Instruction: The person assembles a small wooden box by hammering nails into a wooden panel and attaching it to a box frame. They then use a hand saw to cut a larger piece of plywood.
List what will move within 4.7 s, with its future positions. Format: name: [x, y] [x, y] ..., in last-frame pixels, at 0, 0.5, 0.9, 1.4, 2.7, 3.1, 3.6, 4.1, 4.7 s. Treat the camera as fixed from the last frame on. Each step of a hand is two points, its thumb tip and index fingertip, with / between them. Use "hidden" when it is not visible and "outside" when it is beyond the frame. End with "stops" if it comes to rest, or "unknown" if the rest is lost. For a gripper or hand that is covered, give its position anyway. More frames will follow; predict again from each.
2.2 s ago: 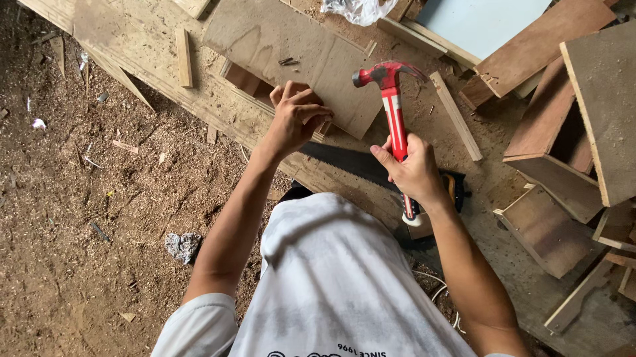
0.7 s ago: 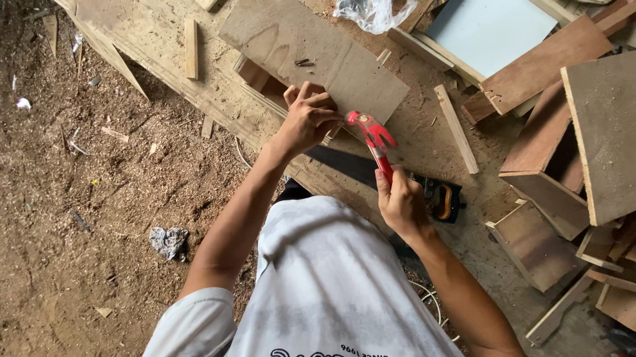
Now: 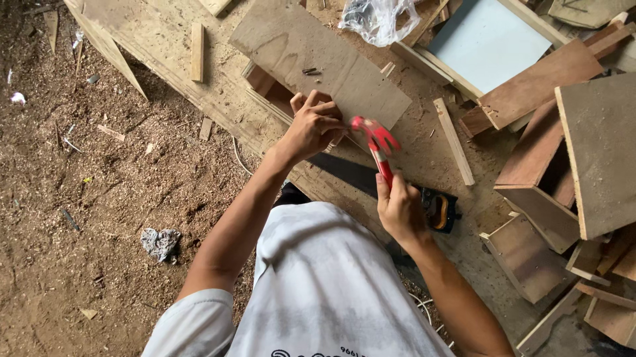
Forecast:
left hand: [341, 133]/[345, 131] [346, 136]/[347, 127] [346, 133]/[348, 127] [344, 134]/[347, 127] [348, 151]/[337, 113] [342, 145]/[341, 109] [345, 141]/[341, 109] stops

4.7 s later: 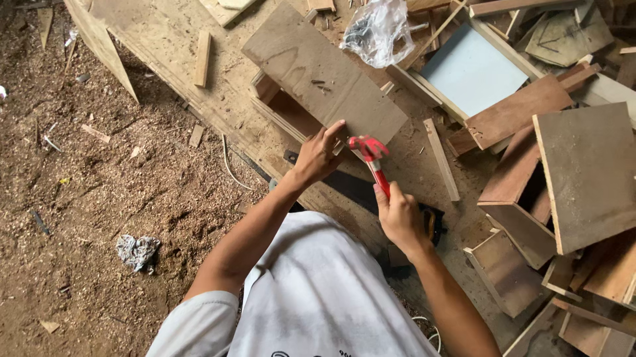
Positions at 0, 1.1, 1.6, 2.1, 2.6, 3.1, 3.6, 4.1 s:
red claw hammer: [377, 171] [372, 167] [401, 129] [387, 102] [389, 101] [389, 111] [392, 138] [384, 152]
left hand: [344, 151]/[342, 120] [341, 153]/[348, 134] [345, 152]/[336, 119] [345, 152]/[337, 119] stops
right hand: [377, 187]/[384, 198] [372, 184]/[382, 194] [406, 139]/[410, 158] [390, 113]/[419, 125] [391, 110]/[419, 126] [392, 119]/[417, 123] [392, 151]/[403, 158] [387, 164]/[401, 171]

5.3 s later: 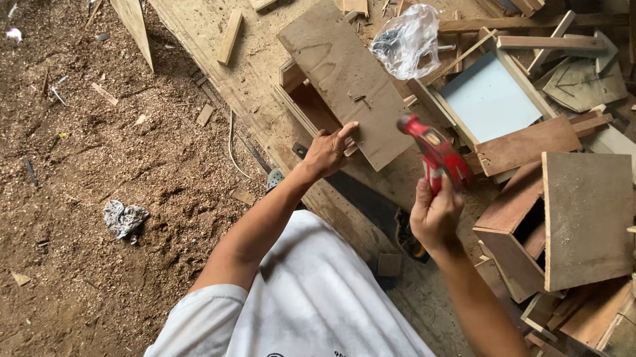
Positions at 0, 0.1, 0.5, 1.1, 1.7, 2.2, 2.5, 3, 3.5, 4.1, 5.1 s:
red claw hammer: [433, 167] [416, 173] [445, 175] [384, 170] [397, 172] [408, 176] [382, 174] [382, 173] [386, 176] [422, 184] [417, 191]
left hand: [348, 155]/[355, 123] [350, 156]/[355, 123] [348, 154]/[356, 123] [356, 159]/[355, 124] [353, 158]/[356, 125] [355, 155]/[355, 124] [354, 156]/[356, 124] [348, 156]/[353, 124] [348, 158]/[350, 123] [375, 130]/[381, 125] [373, 121]/[377, 115]
right hand: [422, 182]/[424, 185] [407, 180]/[410, 173] [428, 186]/[426, 182] [387, 184]/[394, 191] [396, 188]/[399, 191] [404, 192]/[408, 191] [381, 185]/[389, 191] [381, 187]/[389, 195] [385, 190]/[387, 197] [414, 193]/[404, 207] [405, 200]/[400, 215]

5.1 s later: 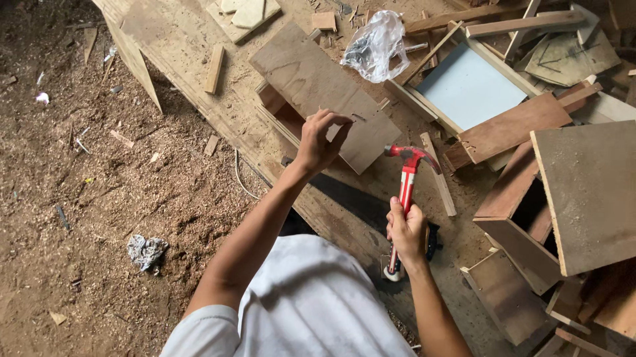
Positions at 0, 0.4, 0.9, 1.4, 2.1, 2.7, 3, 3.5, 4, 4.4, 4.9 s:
red claw hammer: [406, 187] [407, 192] [402, 191] [399, 191] [399, 187] [393, 189] [388, 184] [382, 180] [379, 178] [375, 180] [376, 182]
small metal nail: [351, 122] [344, 125] [342, 143] [339, 143] [345, 148] [342, 146] [342, 146] [346, 146] stops
left hand: [347, 127]/[350, 120] [336, 129]/[342, 124] [339, 149]/[342, 143] [338, 149]/[340, 144] [344, 151]/[346, 145] [342, 151]/[343, 145] [343, 152]/[344, 146] stops
right hand: [395, 198]/[394, 213] [396, 205]/[396, 217] [392, 204]/[392, 216] [388, 205]/[390, 216] [384, 198]/[383, 207] [382, 201]/[383, 214] [382, 197]/[382, 211] [379, 192]/[381, 205] [376, 190]/[380, 203] [373, 194]/[380, 203] [375, 196]/[377, 201]

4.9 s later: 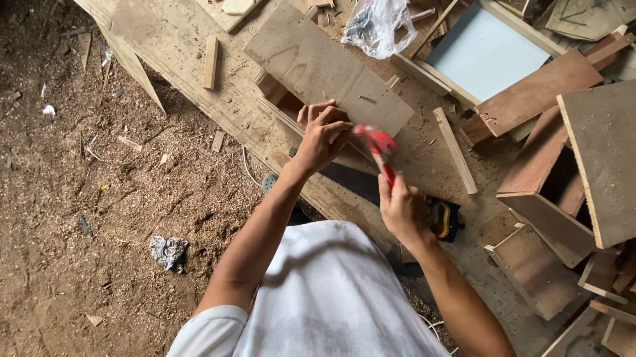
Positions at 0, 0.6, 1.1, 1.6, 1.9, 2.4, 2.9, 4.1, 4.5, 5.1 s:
red claw hammer: [384, 163] [393, 163] [385, 160] [383, 160] [393, 160] [398, 161] [388, 158] [400, 154] [389, 158] [391, 157]
left hand: [350, 135]/[351, 128] [352, 136]/[353, 130] [352, 137]/[354, 131] [354, 138]/[354, 131] [351, 144]/[354, 130] [349, 159]/[333, 125] [338, 153]/[341, 138] stops
right hand: [384, 177]/[387, 182] [390, 174]/[392, 185] [384, 173]/[392, 182] [382, 176]/[391, 184] [390, 177]/[396, 185] [392, 179]/[399, 182] [385, 177]/[395, 184] [394, 171]/[401, 179] [386, 176]/[396, 186] [393, 176]/[400, 189]

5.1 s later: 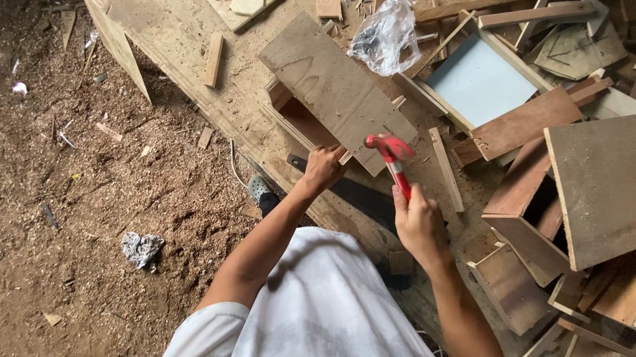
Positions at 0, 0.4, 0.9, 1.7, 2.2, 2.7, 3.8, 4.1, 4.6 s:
right hand: [397, 190]/[402, 203] [388, 189]/[397, 199] [397, 187]/[397, 194] [396, 189]/[396, 196] [394, 189]/[396, 191] [390, 185]/[395, 193] [388, 190]/[391, 196] [385, 190]/[391, 196] [401, 193]/[405, 179]

